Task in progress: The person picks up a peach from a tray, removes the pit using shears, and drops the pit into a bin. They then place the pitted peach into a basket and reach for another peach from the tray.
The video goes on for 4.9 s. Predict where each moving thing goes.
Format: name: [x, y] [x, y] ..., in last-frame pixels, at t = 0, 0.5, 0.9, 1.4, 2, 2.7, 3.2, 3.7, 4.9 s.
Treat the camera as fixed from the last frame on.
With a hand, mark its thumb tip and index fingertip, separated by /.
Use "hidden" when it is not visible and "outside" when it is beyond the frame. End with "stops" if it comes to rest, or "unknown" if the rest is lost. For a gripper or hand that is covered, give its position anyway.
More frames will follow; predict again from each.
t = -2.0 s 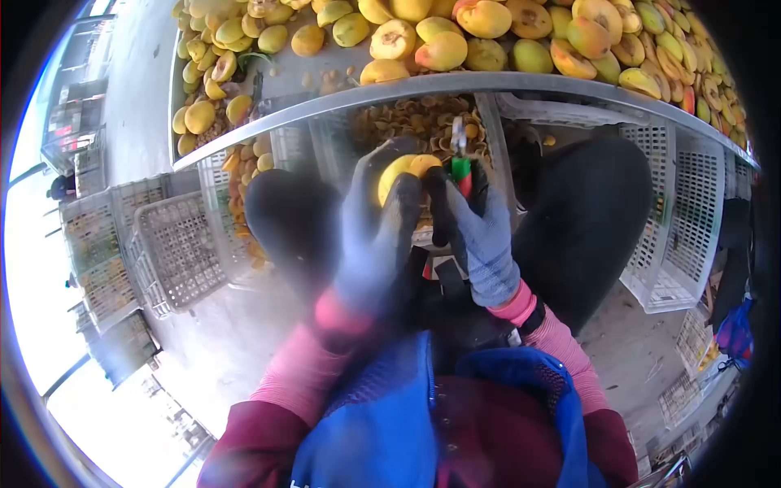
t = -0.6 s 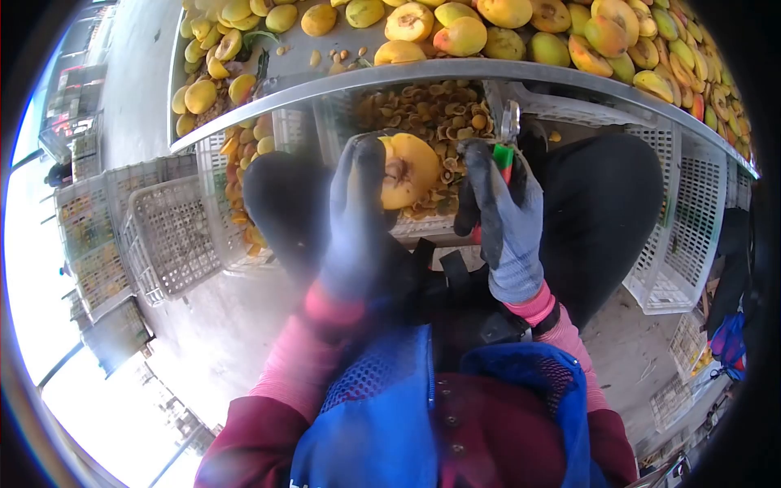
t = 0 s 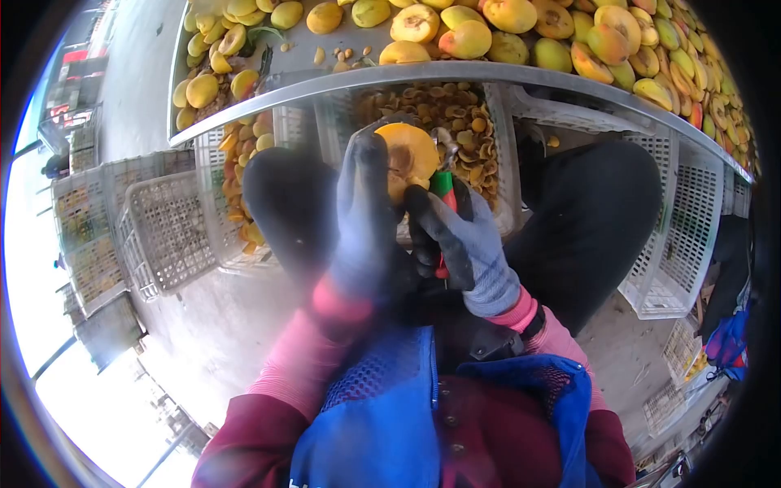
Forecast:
red and green pitting shears: [442, 182] [428, 205] [427, 217] [421, 224] [458, 205] [456, 174] [447, 167] [457, 144] [447, 216]
yellow peach half: [405, 159] [406, 177] [412, 184] [419, 186] [393, 174] [349, 175] hidden hidden hidden
yellow peach half: [323, 17] [323, 17] [323, 17] [323, 17] [323, 17] [323, 17] [323, 17] [359, 43] [438, 173]
left hand: [398, 159]/[382, 124] [397, 171]/[397, 148] [395, 175]/[398, 148] [410, 176]/[413, 158] [363, 155]/[385, 158] [334, 174]/[338, 147] [216, 136]/[203, 132] [347, 26]/[360, 20] [433, 152]/[445, 140]
right hand: [427, 200]/[425, 196] [421, 220]/[430, 198] [415, 230]/[419, 206] [412, 226]/[402, 250] [470, 187]/[460, 236] [434, 185]/[435, 171] [433, 177]/[434, 161] [447, 149]/[434, 141] [449, 204]/[432, 242]

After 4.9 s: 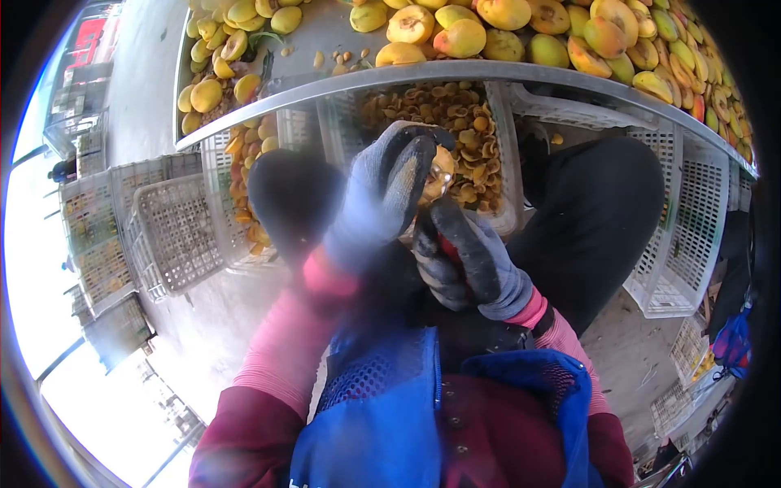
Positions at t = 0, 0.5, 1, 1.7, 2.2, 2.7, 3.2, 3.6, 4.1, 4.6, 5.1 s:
red and green pitting shears: [441, 213] [421, 205] hidden hidden hidden [459, 179] [445, 171] [424, 214] [419, 226] [421, 233] [408, 240]
yellow peach half: [432, 172] [312, 178] hidden hidden hidden hidden hidden hidden hidden hidden hidden
yellow peach half: hidden hidden hidden hidden hidden [437, 231] [400, 187] [393, 187] [396, 191] [402, 199] [412, 197]
left hand: [425, 151]/[438, 139] [318, 169]/[299, 151] [532, 6]/outside [479, 35]/[496, 6] [479, 112]/[514, 83] [420, 258]/[435, 209] [391, 184]/[399, 156] [407, 216]/[369, 160] [377, 185]/[375, 160] [391, 183]/[404, 173] [415, 214]/[395, 164]
right hand: [443, 202]/[426, 240] [430, 190]/[424, 226] [424, 176]/[417, 187] [536, 147]/[505, 150] [503, 175]/[466, 181] [461, 202]/[433, 190] [428, 200]/[426, 176] [416, 228]/[433, 219] [411, 240]/[420, 218] [414, 241]/[410, 238] [431, 217]/[416, 263]

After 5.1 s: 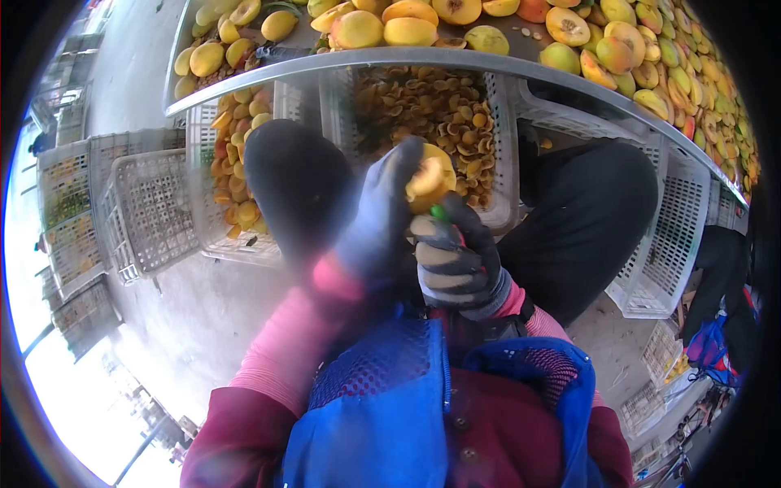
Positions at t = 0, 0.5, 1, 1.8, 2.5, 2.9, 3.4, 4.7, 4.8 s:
red and green pitting shears: [439, 213] [443, 187] [459, 157] [494, 138] [470, 157] [464, 181] [456, 195] [450, 206] [441, 216]
yellow peach half: [427, 177] [222, 134] hidden hidden hidden hidden hidden hidden hidden
orange-yellow peach half: [410, 32] [410, 32] [439, 19] [453, 127] [432, 139] [436, 155] [434, 162] [440, 165] [430, 171]
left hand: [429, 195]/[413, 143] [231, 116]/[205, 107] [450, 35]/[400, 10] [456, 110]/[443, 85] [436, 141]/[410, 97] [439, 182]/[420, 116] [443, 162]/[439, 133] [445, 167]/[445, 144] [439, 168]/[443, 151]
right hand: [460, 194]/[452, 236] [450, 171]/[427, 187] [470, 151]/[444, 166] [473, 151]/[475, 124] [452, 172]/[460, 154] [456, 192]/[469, 178] [454, 200]/[431, 203] [457, 188]/[458, 228] [448, 196]/[445, 237]

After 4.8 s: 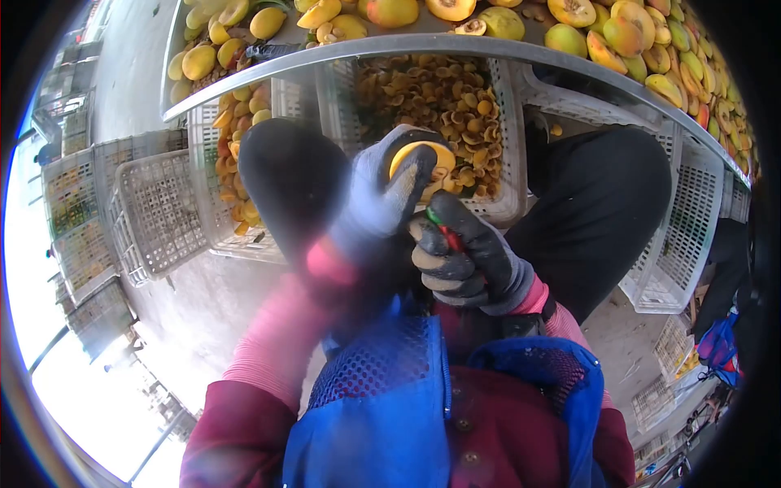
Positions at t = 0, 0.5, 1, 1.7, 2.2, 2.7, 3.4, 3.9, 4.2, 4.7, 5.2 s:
red and green pitting shears: [434, 217] [457, 195] [427, 173] [490, 107] [447, 161] [459, 179] [461, 200] [431, 164] [466, 138] [477, 117] [459, 159]
orange-yellow peach half: [423, 168] [380, 175] hidden hidden hidden hidden hidden hidden hidden hidden hidden
yellow peach half: [320, 13] [320, 13] [320, 13] [436, 112] [415, 132] [428, 139] [433, 159] hidden hidden hidden hidden
blushed yellow peach half: [342, 30] [342, 30] [342, 30] [342, 30] [342, 30] [342, 30] [342, 30] [342, 30] [348, 22] [433, 111] [437, 126]
left hand: [431, 166]/[437, 146] [359, 163]/[376, 153] [317, 26]/[284, 17] [458, 115]/[422, 53] [380, 98]/[415, 97] [426, 127]/[420, 102] [429, 163]/[423, 122] [292, 42]/[266, 36] [359, 26]/[335, 9] [429, 113]/[421, 70] [428, 139]/[412, 99]
right hand: [443, 195]/[439, 240] [475, 178]/[467, 224] [434, 187]/[414, 190] [482, 118]/[460, 120] [439, 175]/[450, 149] [449, 198]/[456, 162] [479, 174]/[475, 225] [445, 151]/[423, 188] [482, 124]/[449, 159] [470, 130]/[456, 115] [451, 171]/[463, 153]

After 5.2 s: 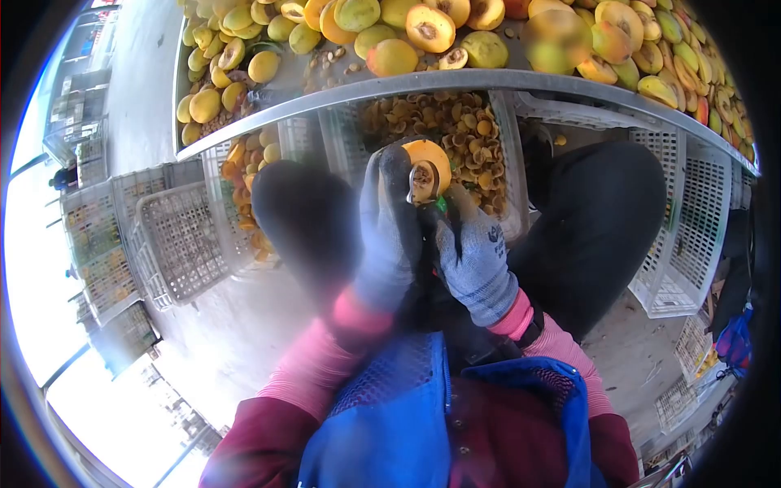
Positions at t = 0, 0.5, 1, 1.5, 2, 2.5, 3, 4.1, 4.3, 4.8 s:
red and green pitting shears: [441, 204] [445, 215] [433, 236] [438, 224] [433, 247] [438, 232] [439, 196] [439, 216] [438, 226] [437, 244]
blushed yellow peach half: [422, 170] [426, 187] [417, 201] [419, 191] [426, 204] [325, 210] hidden hidden hidden hidden
red-tinged yellow peach half: [392, 57] [392, 57] [392, 57] [392, 57] [392, 57] [392, 57] [393, 50] [418, 189] [420, 198] [423, 209]
left hand: [414, 184]/[395, 148] [416, 166]/[426, 157] [408, 181]/[418, 170] [403, 180]/[411, 156] [422, 200]/[432, 170] [288, 202]/[303, 179] [402, 56]/[356, 55] [385, 165]/[415, 161] [391, 174]/[414, 165] [418, 185]/[435, 185]
right hand: [433, 216]/[445, 197] [443, 243]/[443, 218] [435, 230]/[414, 245] [427, 246]/[432, 208] [447, 227]/[424, 277] [451, 215]/[435, 242] [448, 187]/[428, 216] [433, 234]/[445, 214] [428, 245]/[436, 213] [447, 227]/[436, 268]

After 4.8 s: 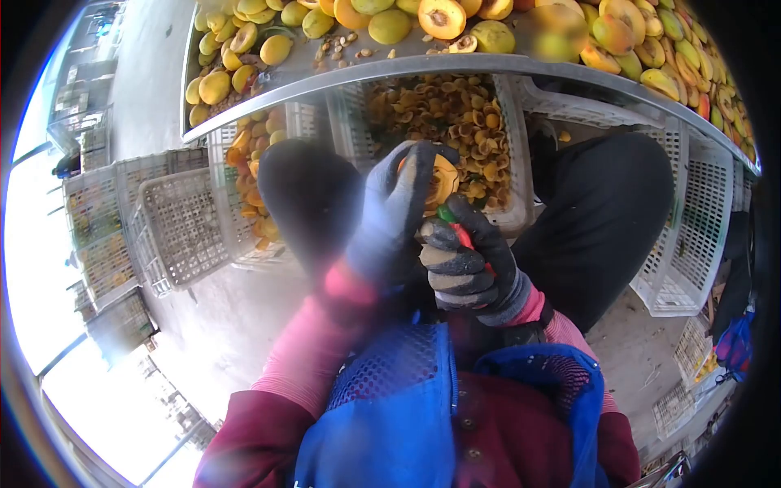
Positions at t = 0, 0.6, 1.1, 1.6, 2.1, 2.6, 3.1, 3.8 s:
red and green pitting shears: [447, 215] [433, 204] [458, 168] [462, 143] [455, 185] [461, 191] [461, 204] [448, 195]
red-tinged yellow peach half: [433, 181] [282, 164] hidden hidden hidden hidden hidden hidden
green-yellow peach half: [389, 26] [389, 26] [392, 21] [434, 120] [434, 156] [440, 148] [441, 164] [218, 163]
left hand: [429, 153]/[445, 157] [257, 153]/[264, 137] [407, 31]/[365, 16] [433, 121]/[426, 81] [419, 128]/[431, 127] [443, 124]/[452, 116] [447, 137]/[455, 142] [246, 150]/[222, 142]
right hand: [456, 200]/[447, 236] [444, 191]/[431, 218] [463, 158]/[444, 184] [466, 152]/[446, 138] [445, 202]/[453, 176] [464, 201]/[449, 178] [470, 189]/[457, 228] [460, 179]/[440, 213]

